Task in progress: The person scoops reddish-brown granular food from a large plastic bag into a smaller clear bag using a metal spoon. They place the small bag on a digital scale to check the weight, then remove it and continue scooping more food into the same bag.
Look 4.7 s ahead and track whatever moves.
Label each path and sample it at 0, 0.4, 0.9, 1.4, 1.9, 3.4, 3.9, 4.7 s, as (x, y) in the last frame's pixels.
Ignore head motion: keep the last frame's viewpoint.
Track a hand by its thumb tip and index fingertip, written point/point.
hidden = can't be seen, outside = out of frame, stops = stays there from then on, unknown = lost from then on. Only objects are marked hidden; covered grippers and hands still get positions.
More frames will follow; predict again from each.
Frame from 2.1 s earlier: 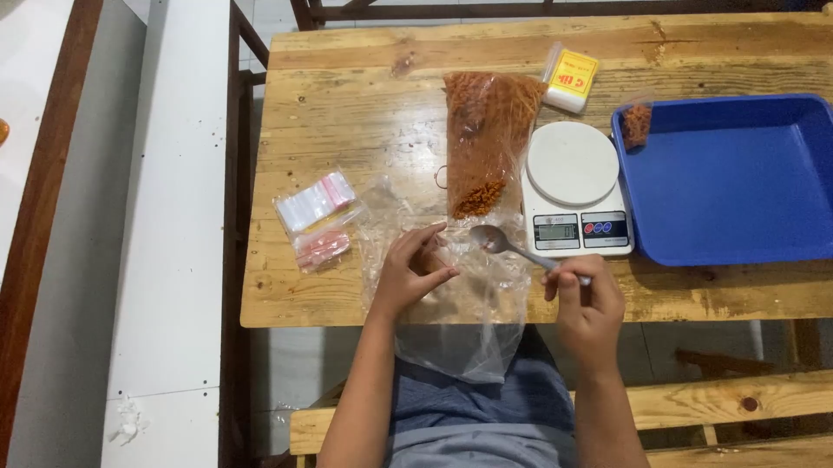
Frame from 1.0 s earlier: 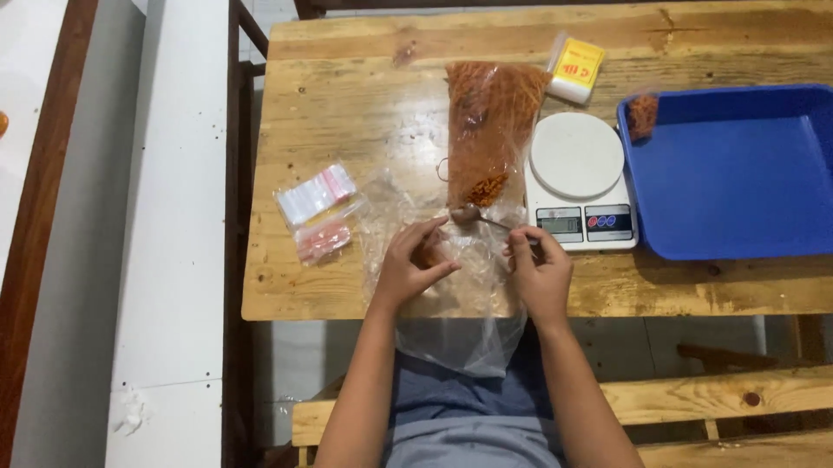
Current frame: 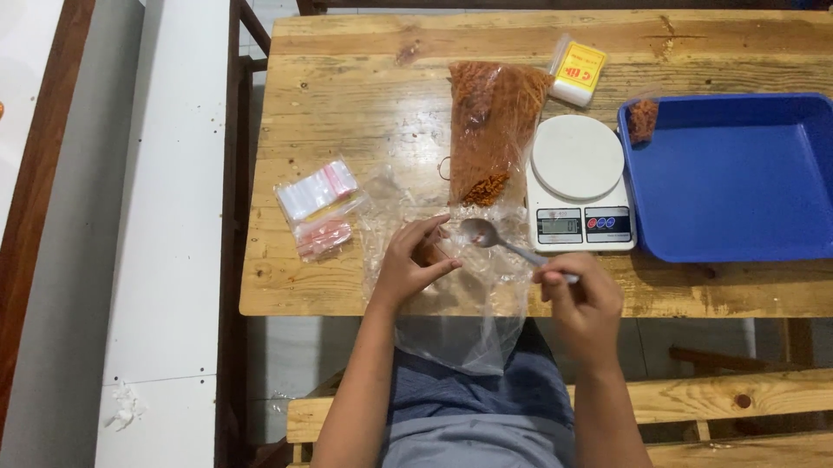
metal spoon: (513, 248) (521, 231) (518, 232) (509, 227) (510, 230) (500, 257) (508, 229) (516, 242)
right hand: (548, 268)/(541, 270) (536, 240)/(535, 242) (541, 245)/(539, 245) (528, 238)/(526, 238) (540, 245)/(534, 245) (528, 285)/(524, 283) (532, 243)/(527, 243) (561, 260)/(548, 262)

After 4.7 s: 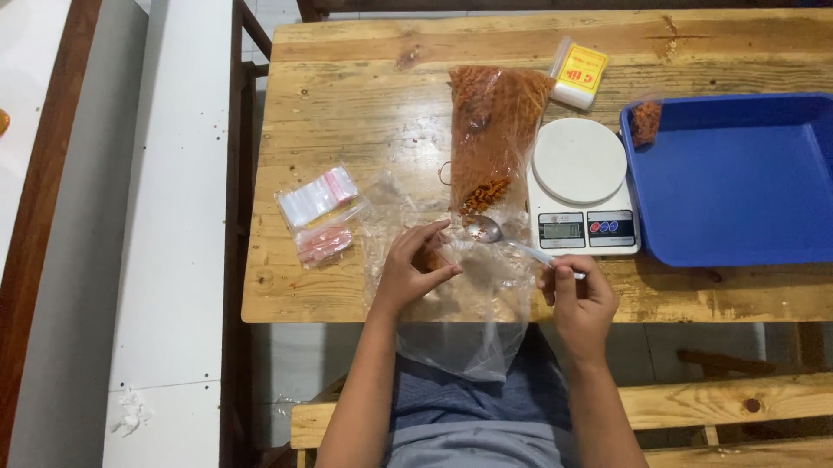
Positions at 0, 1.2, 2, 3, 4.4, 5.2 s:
right hand: (564, 264)/(550, 266) (539, 244)/(533, 246) (537, 250)/(535, 251) (547, 248)/(542, 253) (546, 286)/(544, 280) (542, 248)/(538, 248)

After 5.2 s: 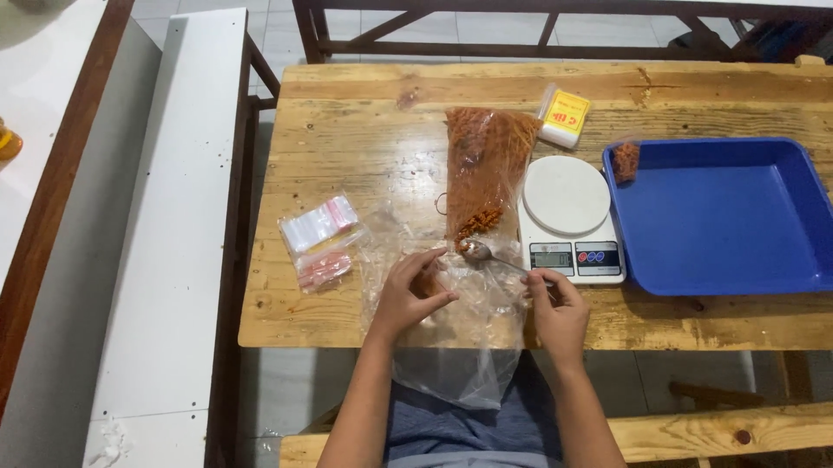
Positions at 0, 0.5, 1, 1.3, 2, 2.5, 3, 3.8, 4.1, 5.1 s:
metal spoon: (505, 263) (509, 269) (498, 290) (493, 299) (510, 261) (494, 263) (516, 275) (524, 263) (506, 255) (521, 263)
right hand: (533, 274)/(528, 273) (546, 288)/(540, 288) (530, 315)/(528, 315) (512, 332)/(516, 328) (531, 276)/(529, 274) (518, 274)/(513, 276) (552, 298)/(543, 302) (553, 281)/(545, 284) (523, 271)/(519, 274) (555, 276)/(544, 278)

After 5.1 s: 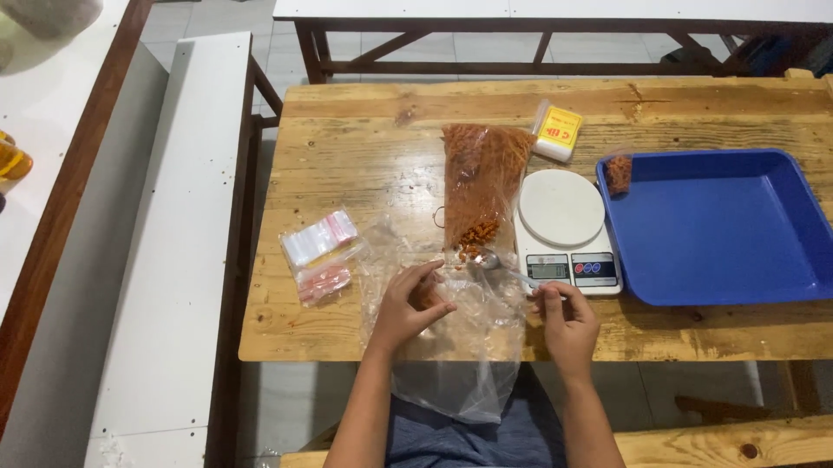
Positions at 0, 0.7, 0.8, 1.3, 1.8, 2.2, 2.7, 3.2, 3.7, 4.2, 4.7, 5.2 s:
metal spoon: (517, 274) (513, 277) (513, 277) (515, 277) (502, 290) (488, 307) (521, 284) (495, 271) (509, 270) (516, 273) (495, 301) (497, 298)
right hand: (550, 287)/(540, 288) (549, 287)/(538, 292) (549, 287)/(537, 291) (551, 286)/(538, 290) (545, 310)/(535, 317) (509, 342)/(511, 339) (547, 304)/(542, 303) (508, 286)/(504, 284) (538, 282)/(530, 283) (546, 289)/(538, 288) (523, 329)/(519, 327) (528, 328)/(524, 324)

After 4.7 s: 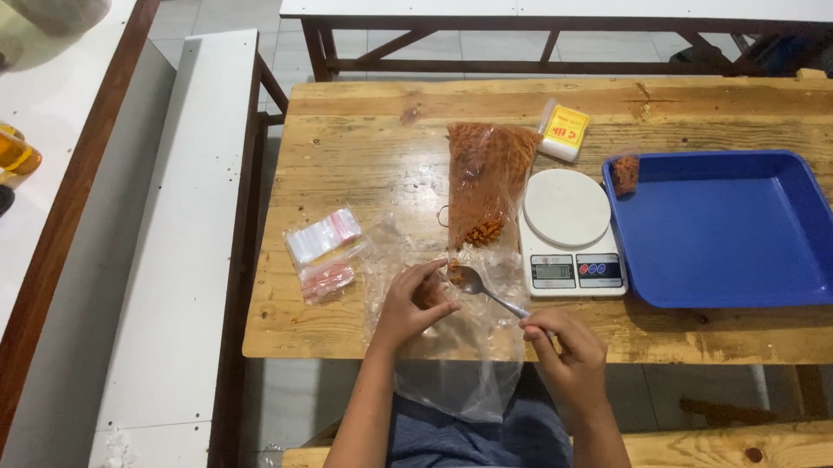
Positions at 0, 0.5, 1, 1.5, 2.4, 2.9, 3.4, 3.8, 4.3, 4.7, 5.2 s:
metal spoon: (498, 300) (501, 298) (497, 284) (498, 289) (464, 289) (485, 281) (480, 303) (503, 284) (488, 292) (484, 296) (476, 288)
small clear bag of reddish-brown food: (429, 291) (428, 293) (427, 291) (424, 286) (418, 281) (417, 282) (425, 287) (424, 287) (422, 284) (423, 282) (417, 277)
left hand: (459, 307)/(448, 262) (459, 307)/(447, 264) (459, 306)/(448, 261) (458, 303)/(439, 255) (448, 293)/(427, 250) (450, 296)/(430, 253) (451, 299)/(437, 259) (457, 304)/(441, 257) (455, 298)/(434, 253) (454, 295)/(434, 252) (445, 286)/(423, 246)
right hand: (526, 329)/(522, 327) (531, 328)/(527, 324) (511, 303)/(508, 300) (516, 305)/(510, 306) (481, 301)/(476, 306) (520, 296)/(512, 300) (498, 341)/(500, 339) (521, 311)/(520, 312) (498, 315)/(495, 316) (503, 318)/(500, 318) (510, 298)/(499, 306)

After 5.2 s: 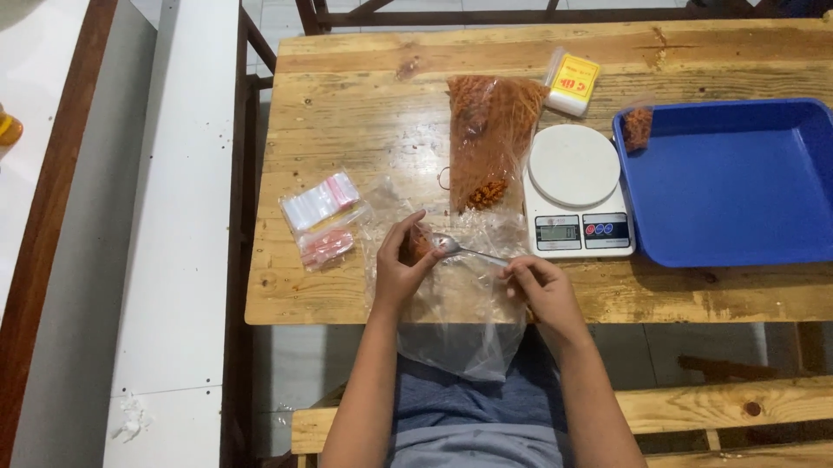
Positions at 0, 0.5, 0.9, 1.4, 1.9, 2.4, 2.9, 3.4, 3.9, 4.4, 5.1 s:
metal spoon: (479, 254) (500, 248) (482, 260) (476, 260) (485, 255) (536, 244) (509, 233) (510, 236) (515, 232) (513, 229) (517, 218)
left hand: (447, 252)/(423, 211) (455, 259)/(433, 216) (459, 262)/(436, 218) stops
right hand: (514, 263)/(503, 271) (537, 272)/(527, 275) (500, 293)/(492, 288) (501, 286)/(497, 259) (518, 282)/(500, 270) (567, 264)/(559, 259) (515, 252)/(512, 248) (522, 252)/(517, 249) (530, 250)/(523, 246) (525, 242)/(521, 239) (519, 233)/(517, 231)

